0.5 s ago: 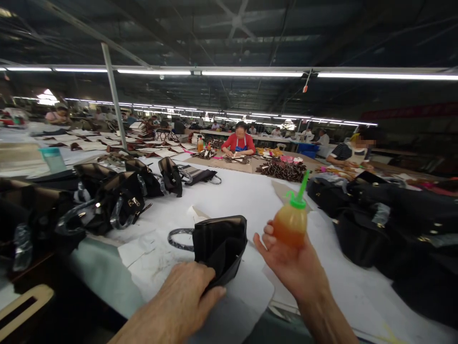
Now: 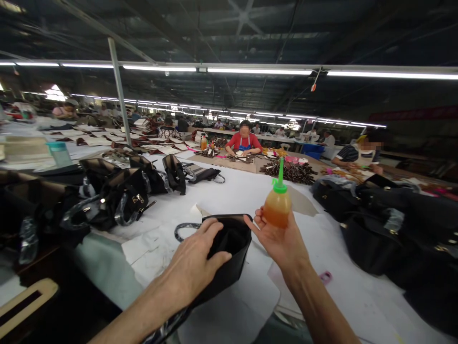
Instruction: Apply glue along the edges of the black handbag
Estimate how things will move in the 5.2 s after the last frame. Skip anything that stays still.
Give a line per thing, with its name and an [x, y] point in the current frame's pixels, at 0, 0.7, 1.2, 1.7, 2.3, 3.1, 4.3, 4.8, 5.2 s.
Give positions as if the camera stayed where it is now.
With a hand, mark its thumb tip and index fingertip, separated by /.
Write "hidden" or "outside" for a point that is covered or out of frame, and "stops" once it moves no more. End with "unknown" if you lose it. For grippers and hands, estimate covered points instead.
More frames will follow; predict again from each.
black handbag with plastic-wrapped handles: [223, 256] [208, 260] [203, 262] [203, 263] [209, 255] [206, 242] [155, 341] stops
amber glue squeeze bottle with green nozzle: [277, 208] [272, 209] [268, 210] [267, 211] [266, 212] [282, 232] [271, 264] [268, 268] [266, 272]
left hand: [225, 253]/[226, 236] [161, 261]/[176, 270] [182, 232]/[179, 230] [209, 252]/[200, 240] [209, 229]/[201, 230] [206, 203]/[207, 204] [195, 272]/[197, 270] stops
right hand: [282, 203]/[270, 205] [284, 202]/[265, 205] [278, 203]/[261, 204] [278, 203]/[259, 207] [277, 203]/[259, 205] [286, 224]/[269, 223] [266, 269]/[276, 241] unknown

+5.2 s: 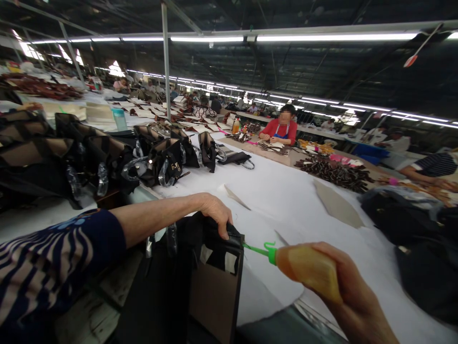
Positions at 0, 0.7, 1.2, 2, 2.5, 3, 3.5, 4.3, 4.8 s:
black handbag with plastic-wrapped handles: [188, 281] [190, 278] [194, 275] [197, 263] [200, 261] [200, 259] [201, 254] [218, 218] [229, 217]
amber glue squeeze bottle with green nozzle: [306, 267] [306, 270] [306, 264] [300, 272] [297, 283] [293, 294] [297, 286] [303, 274] [300, 255]
left hand: [225, 242]/[226, 242] [225, 238]/[227, 239] [225, 233]/[226, 236] [228, 227]/[227, 227] [229, 224]/[228, 225] [229, 224]/[230, 224] [229, 223]/[231, 222] [242, 196]/[242, 194] [250, 211]/[247, 206]
right hand: [305, 274]/[316, 248] [309, 276]/[313, 251] [305, 268]/[312, 245] [301, 277]/[306, 253] [301, 289]/[303, 263] [294, 298]/[297, 271] unknown

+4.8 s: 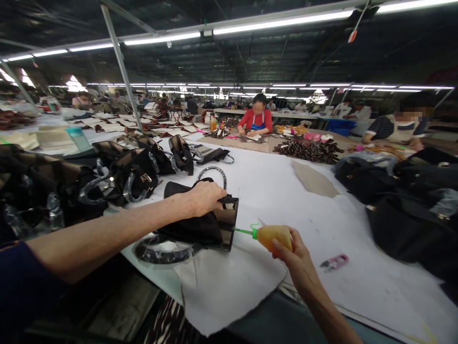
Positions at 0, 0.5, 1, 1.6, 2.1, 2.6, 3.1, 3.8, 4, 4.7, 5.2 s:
black handbag with plastic-wrapped handles: [199, 219] [200, 222] [197, 236] [194, 244] [192, 249] [189, 265] [188, 271] stops
amber glue squeeze bottle with green nozzle: [274, 239] [266, 230] [264, 231] [264, 234] [265, 241] [265, 245] [267, 249] [265, 252] [265, 255] [265, 271] [268, 288]
left hand: [219, 208]/[218, 203] [222, 209]/[219, 207] [221, 220]/[217, 216] [219, 226]/[215, 222] [218, 230]/[212, 227] [213, 246]/[213, 238] [211, 254]/[211, 246] stops
right hand: [274, 238]/[277, 230] [264, 231]/[271, 219] [263, 233]/[268, 219] [263, 237]/[267, 223] [265, 242]/[269, 230] [264, 246]/[268, 233] [266, 246]/[268, 242] [264, 250]/[268, 244] [263, 253]/[267, 244] [264, 272]/[266, 255] [266, 292]/[268, 269]

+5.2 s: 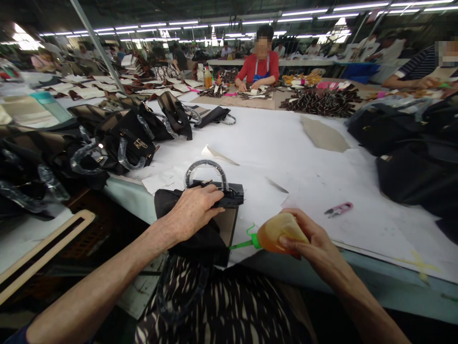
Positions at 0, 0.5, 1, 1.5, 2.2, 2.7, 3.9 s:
black handbag with plastic-wrapped handles: [197, 225] [197, 224] [198, 220] [198, 220] [197, 217] [197, 218] [196, 214]
amber glue squeeze bottle with green nozzle: [281, 234] [286, 246] [289, 251] [291, 257] [293, 260] [292, 262] outside
left hand: [221, 208]/[221, 202] [222, 206]/[223, 202] [223, 203]/[223, 199] [224, 202]/[223, 198] [224, 200]/[220, 199] [224, 200]/[221, 197] [221, 193]/[218, 189]
right hand: [280, 237]/[280, 218] [285, 247]/[283, 230] [290, 246]/[284, 241] [292, 251]/[282, 246] [292, 254]/[287, 248] [292, 257]/[289, 251] outside

